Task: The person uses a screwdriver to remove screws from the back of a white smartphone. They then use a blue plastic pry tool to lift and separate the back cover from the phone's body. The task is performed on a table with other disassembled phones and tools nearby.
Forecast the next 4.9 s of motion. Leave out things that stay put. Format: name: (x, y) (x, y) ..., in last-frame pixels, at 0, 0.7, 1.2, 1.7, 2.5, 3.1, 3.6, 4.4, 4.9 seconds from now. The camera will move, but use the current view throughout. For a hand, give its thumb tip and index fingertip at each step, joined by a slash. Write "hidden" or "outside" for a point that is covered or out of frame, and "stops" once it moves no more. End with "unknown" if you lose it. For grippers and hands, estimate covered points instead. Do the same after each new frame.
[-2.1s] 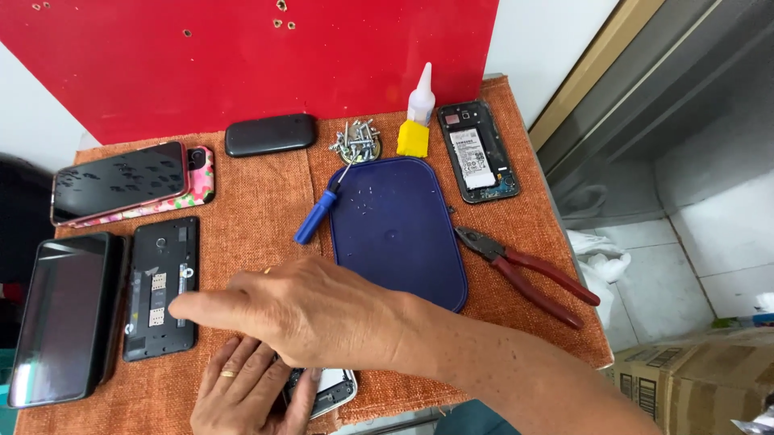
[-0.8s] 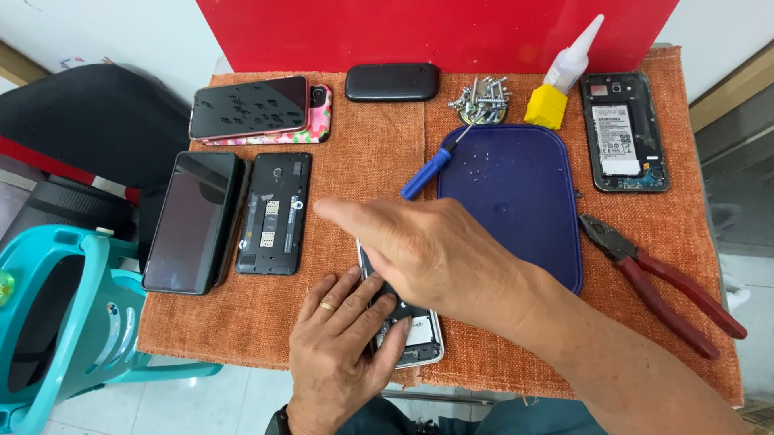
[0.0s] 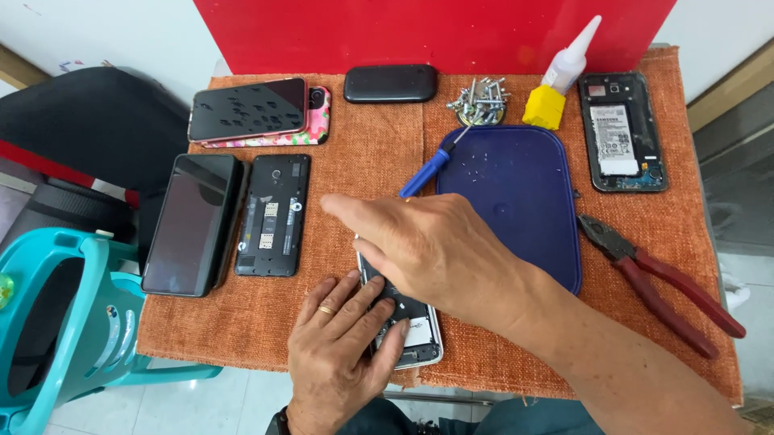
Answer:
right hand: (368, 240)/(334, 205) (365, 230)/(332, 218) (360, 236)/(327, 208) (370, 231)/(329, 208) (377, 235)/(329, 203) (373, 229)/(325, 204) (371, 233)/(331, 211) (625, 352)/(630, 302) (761, 330)/outside

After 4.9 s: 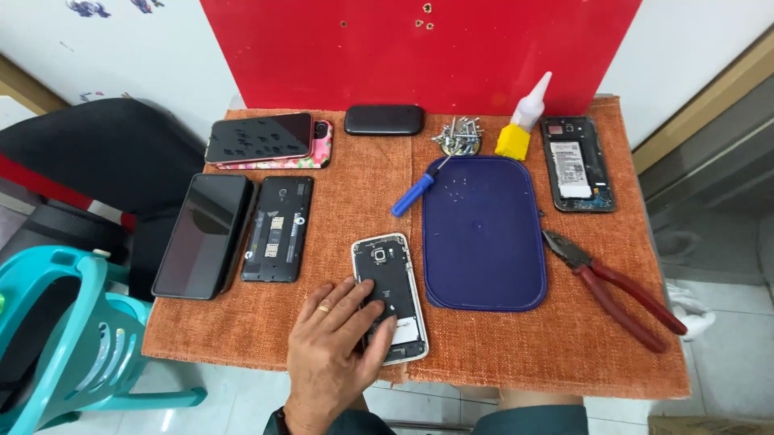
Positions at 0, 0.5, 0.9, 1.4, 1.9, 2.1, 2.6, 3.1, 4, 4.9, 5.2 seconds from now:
black precision screwdriver: hidden (506, 159) (425, 198) (398, 208) (390, 215) (382, 212) (366, 219) (363, 224) hidden hidden hidden
left hand: (395, 317)/(383, 307) (392, 318)/(381, 312) (392, 317)/(382, 308) (393, 317)/(381, 308) (392, 315)/(380, 309) (392, 316)/(380, 309) (393, 317)/(381, 308) (387, 319)/(376, 319) (385, 316)/(376, 321) (384, 320)/(381, 309) (381, 320)/(376, 312)
right hand: (662, 297)/(735, 208) (504, 149)/(530, 103) (411, 198)/(429, 142) (373, 212)/(374, 171) (367, 221)/(363, 180) (369, 221)/(351, 171) (368, 218)/(328, 184) (347, 228)/(323, 192) (345, 211)/(331, 187) (358, 209)/(334, 181) (364, 206)/(345, 182)

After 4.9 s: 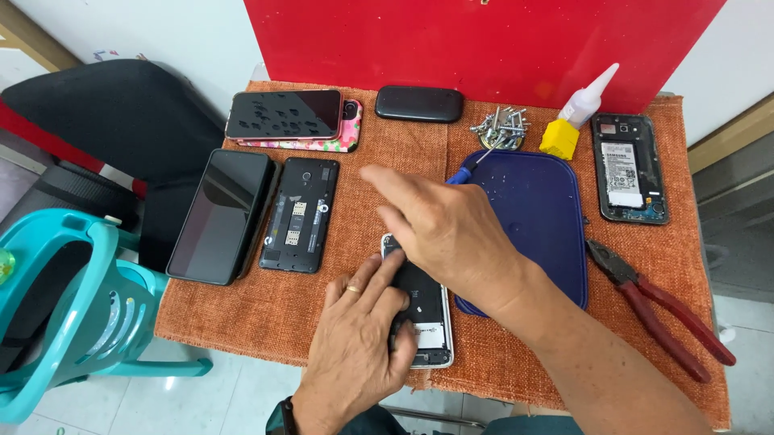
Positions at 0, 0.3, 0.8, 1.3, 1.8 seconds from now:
left hand: (407, 324)/(403, 311) (403, 324)/(399, 314) (415, 324)/(407, 325) (350, 138)/(350, 144) (458, 172)/(444, 182)
right hand: (390, 204)/(368, 173) (396, 201)/(379, 174) (388, 214)/(364, 177) (402, 229)/(383, 215) (409, 212)/(407, 218)

